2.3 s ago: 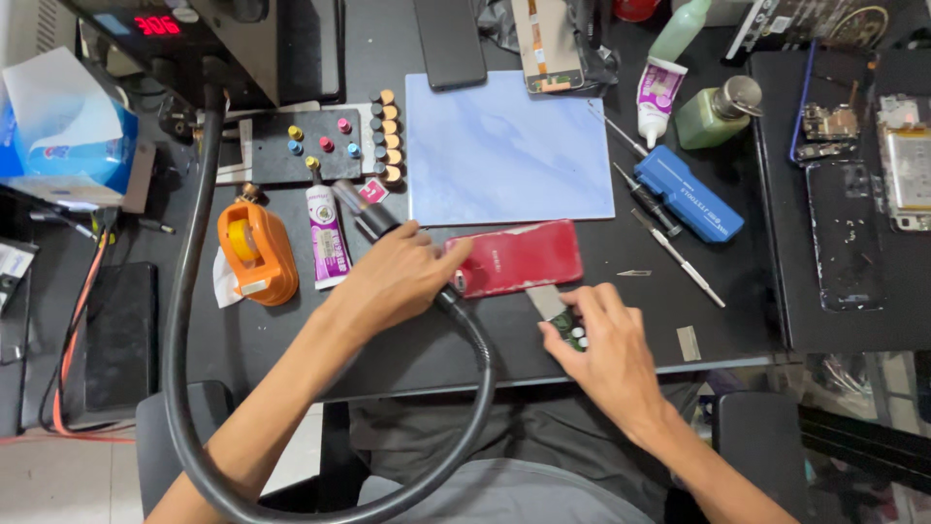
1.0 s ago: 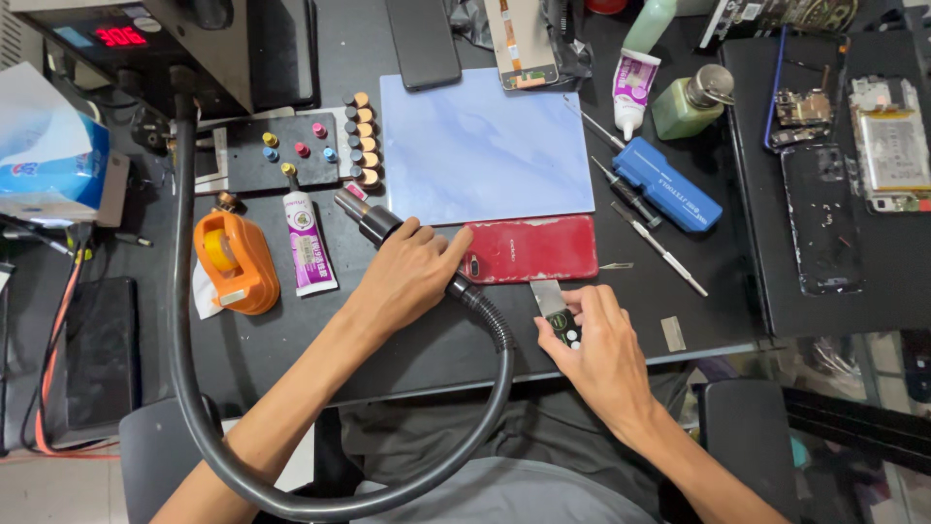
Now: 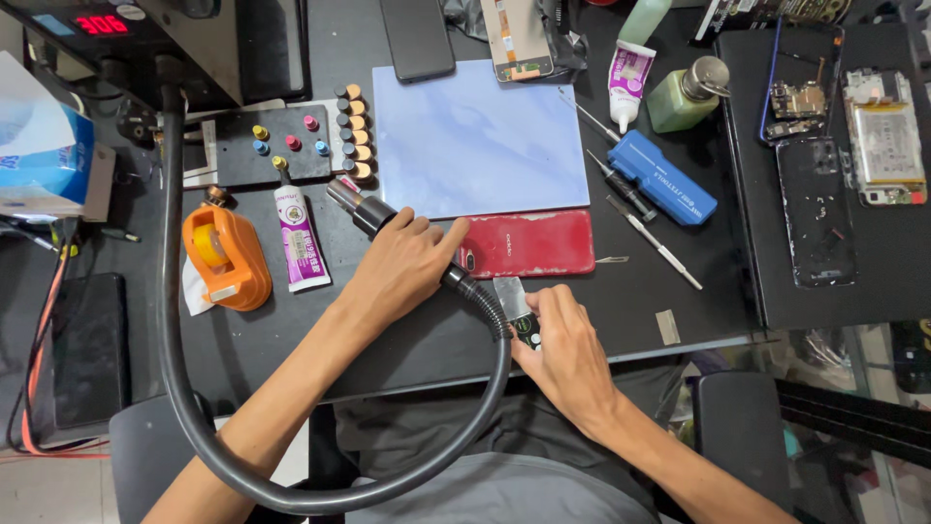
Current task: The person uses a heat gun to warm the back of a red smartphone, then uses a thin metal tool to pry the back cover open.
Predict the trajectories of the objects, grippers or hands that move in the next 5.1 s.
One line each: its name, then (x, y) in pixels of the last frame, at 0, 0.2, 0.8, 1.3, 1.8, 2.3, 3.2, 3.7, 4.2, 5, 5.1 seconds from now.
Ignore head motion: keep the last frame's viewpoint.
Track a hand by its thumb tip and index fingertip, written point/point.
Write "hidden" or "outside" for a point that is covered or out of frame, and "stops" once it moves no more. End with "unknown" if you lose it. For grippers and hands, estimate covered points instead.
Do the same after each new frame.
black heat gun wand with hose: (402, 239) (399, 237) (394, 236) (496, 238) (424, 231) (430, 225) (434, 190) (443, 181) (467, 223) (409, 245) (407, 246)
left hand: (430, 256)/(458, 217) (427, 258)/(455, 220) (469, 214)/(420, 240) (568, 237)/(516, 256) (494, 230)/(440, 257) (505, 216)/(446, 239) (513, 174)/(463, 205) (512, 182)/(462, 211) (542, 234)/(486, 254) (434, 281)/(447, 269) (433, 282)/(445, 268)
right hand: (512, 340)/(533, 304) (509, 342)/(530, 304) (549, 289)/(565, 282) (571, 268)/(577, 265) (576, 261)/(585, 249) (587, 248)/(591, 237) (586, 236)/(585, 235) (589, 243)/(590, 223) (590, 246)/(597, 225) (518, 318)/(541, 293) (525, 318)/(543, 287)

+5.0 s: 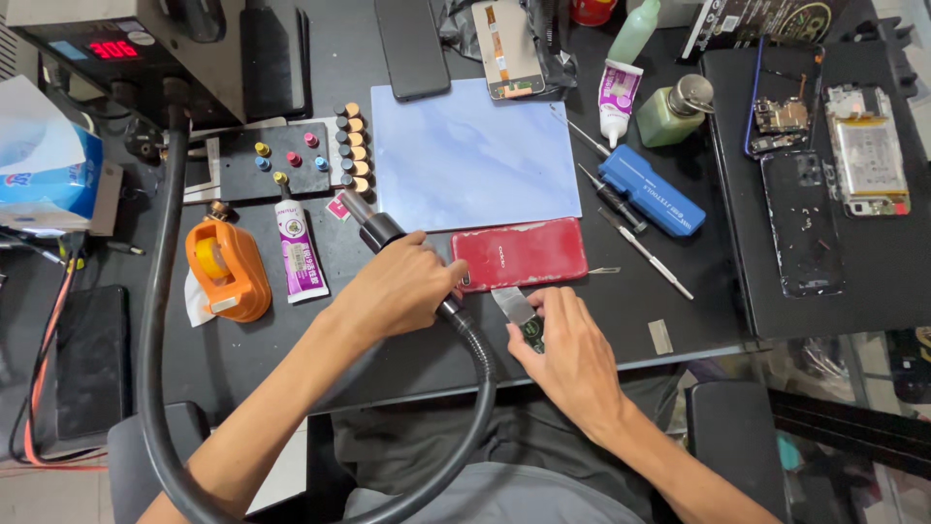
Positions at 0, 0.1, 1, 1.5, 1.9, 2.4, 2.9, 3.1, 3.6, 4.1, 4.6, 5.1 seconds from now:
left hand: (431, 293)/(444, 281) (430, 294)/(442, 280) (426, 286)/(441, 268) (424, 281)/(445, 260) (426, 280)/(446, 257) (424, 275)/(444, 254) (428, 274)/(439, 266) (423, 275)/(438, 262) (421, 280)/(460, 241) stops

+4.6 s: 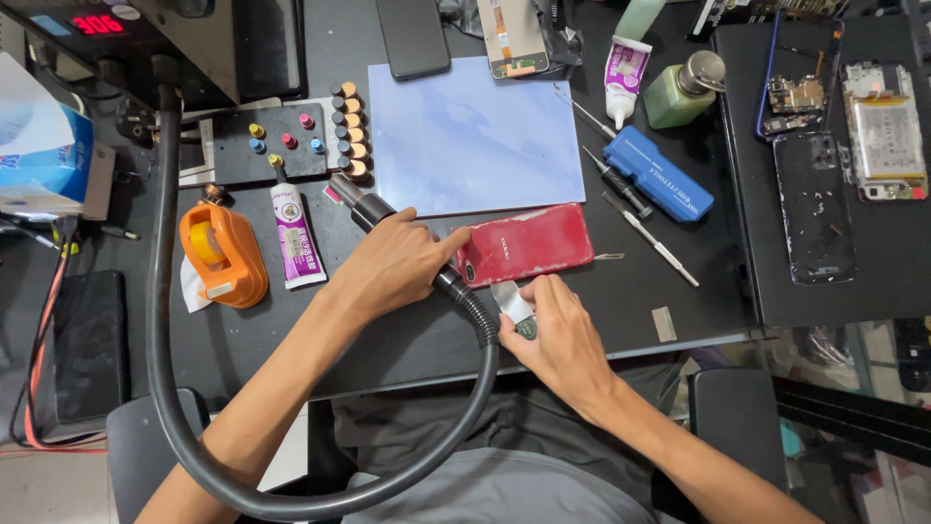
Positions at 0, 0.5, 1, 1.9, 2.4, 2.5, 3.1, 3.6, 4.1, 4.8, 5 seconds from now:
black heat gun wand with hose: (399, 239) (397, 238) (400, 237) (399, 234) (407, 250) (394, 239) (449, 270) (432, 246) (464, 280) (412, 223) (425, 230)
thin metal pry tool with black handle: (518, 311) (517, 312) (515, 313) (509, 312) (509, 330) stops
left hand: (425, 269)/(460, 233) (424, 268)/(460, 232) (428, 268)/(460, 233) (427, 267)/(464, 229) (478, 269)/(411, 247) (486, 250)/(416, 251) (530, 301)/(456, 284) (519, 262)/(450, 258) (549, 307)/(485, 289) (499, 233)/(435, 239) (510, 254)/(436, 252)
right hand: (506, 319)/(528, 295) (502, 321)/(526, 299) (498, 322)/(523, 301) (497, 333)/(518, 299) (542, 283)/(556, 282) (562, 262)/(576, 266) (567, 256)/(579, 261) (565, 258)/(576, 264) (561, 258)/(574, 266) (561, 260)/(574, 268) (577, 248)/(587, 265)

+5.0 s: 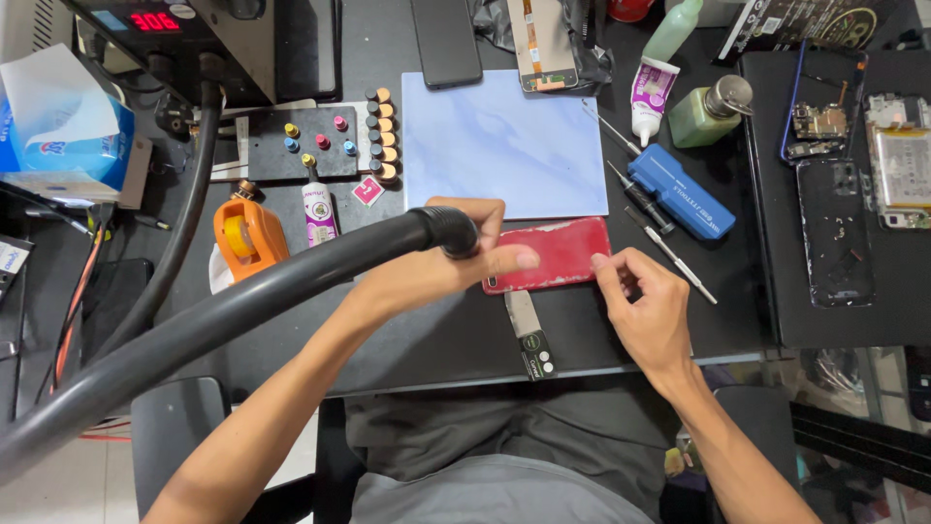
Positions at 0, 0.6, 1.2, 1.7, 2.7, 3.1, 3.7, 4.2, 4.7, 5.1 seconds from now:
black heat gun wand with hose: (454, 233) (472, 273) (470, 253) (484, 273) (437, 240) (433, 240) (430, 238) (424, 229) (288, 155) outside
thin metal pry tool with black handle: (529, 335) (529, 335) (529, 335) (529, 335) (527, 328) (532, 321) (521, 322) (514, 328) (500, 338) (500, 338)
left hand: (537, 261)/(463, 255) (560, 304)/(496, 282) (551, 291)/(477, 271) (561, 312)/(490, 286) (461, 276)/(474, 262) (453, 270)/(464, 257) (457, 263)/(467, 253) (453, 253)/(464, 242) (365, 151)/(321, 139) outside
right hand: (596, 258)/(606, 275) (601, 253)/(610, 273) (600, 254)/(609, 275) (597, 257)/(607, 277) (519, 341)/(546, 310) (519, 329)/(544, 310) (515, 343)/(531, 309) (504, 355)/(523, 323) (510, 329)/(525, 308) (512, 327)/(527, 304)

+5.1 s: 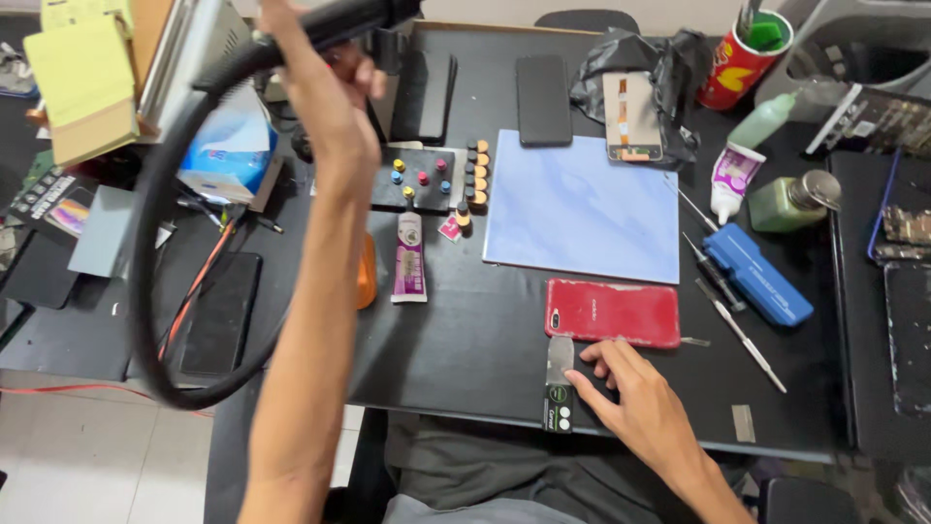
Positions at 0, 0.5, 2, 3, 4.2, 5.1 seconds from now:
black heat gun wand with hose: (356, 17) (395, 113) stops
red smartphone: (612, 313) (612, 313) (619, 309) (521, 263) stops
thin metal pry tool with black handle: (559, 384) (559, 384) (559, 384) (599, 333) (613, 344) (615, 345)
left hand: (268, 13)/(324, 31) (352, 115)/(368, 86) (619, 346)/(655, 281) (523, 262)/(503, 236) (536, 268)/(505, 233) (531, 266)/(504, 236)
right hand: (572, 378)/(590, 359) (570, 384)/(585, 360) (584, 431)/(611, 427) (559, 367)/(584, 304) (576, 324)/(580, 314) (574, 327)/(578, 317)

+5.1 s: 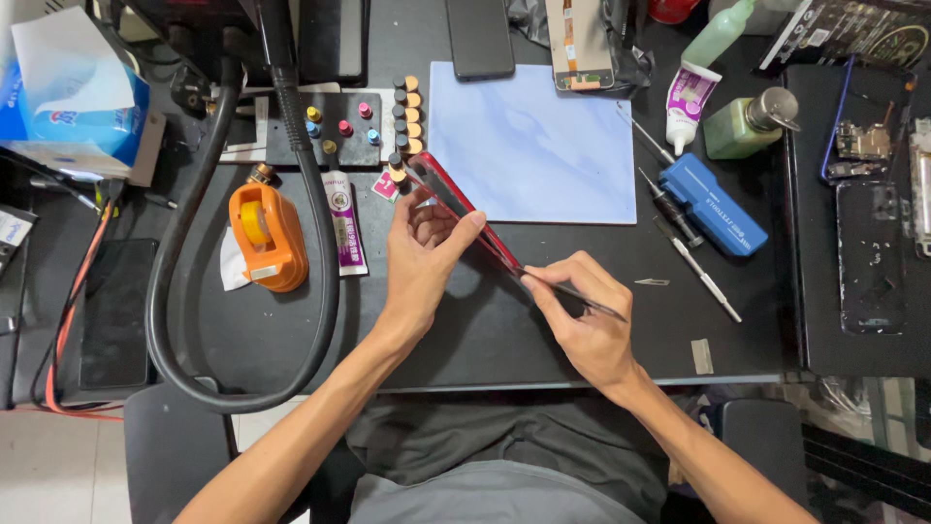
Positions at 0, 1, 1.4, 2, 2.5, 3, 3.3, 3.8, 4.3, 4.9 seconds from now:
red smartphone: (465, 213) (464, 201) (463, 224) (476, 243) stops
thin metal pry tool with black handle: (573, 294) (563, 303) (587, 285) (596, 287) (606, 275) (611, 279) (626, 288) (610, 294) (607, 296) (604, 300)
left hand: (477, 219)/(441, 185) (474, 203)/(443, 181) (470, 226)/(438, 212) (496, 282)/(465, 290) (509, 292)/(527, 251) (508, 292)/(525, 256) (508, 292)/(524, 259) (510, 296)/(524, 261) (509, 294)/(523, 261) (507, 289)/(521, 260)
right hand: (531, 282)/(534, 271) (527, 272)/(532, 264) (548, 275)/(550, 265) (558, 282)/(559, 269) (561, 270)/(565, 261) (565, 273)/(566, 262) (584, 273)/(586, 265) (569, 280)/(571, 271) (566, 277)/(569, 265) (560, 276)/(564, 264)

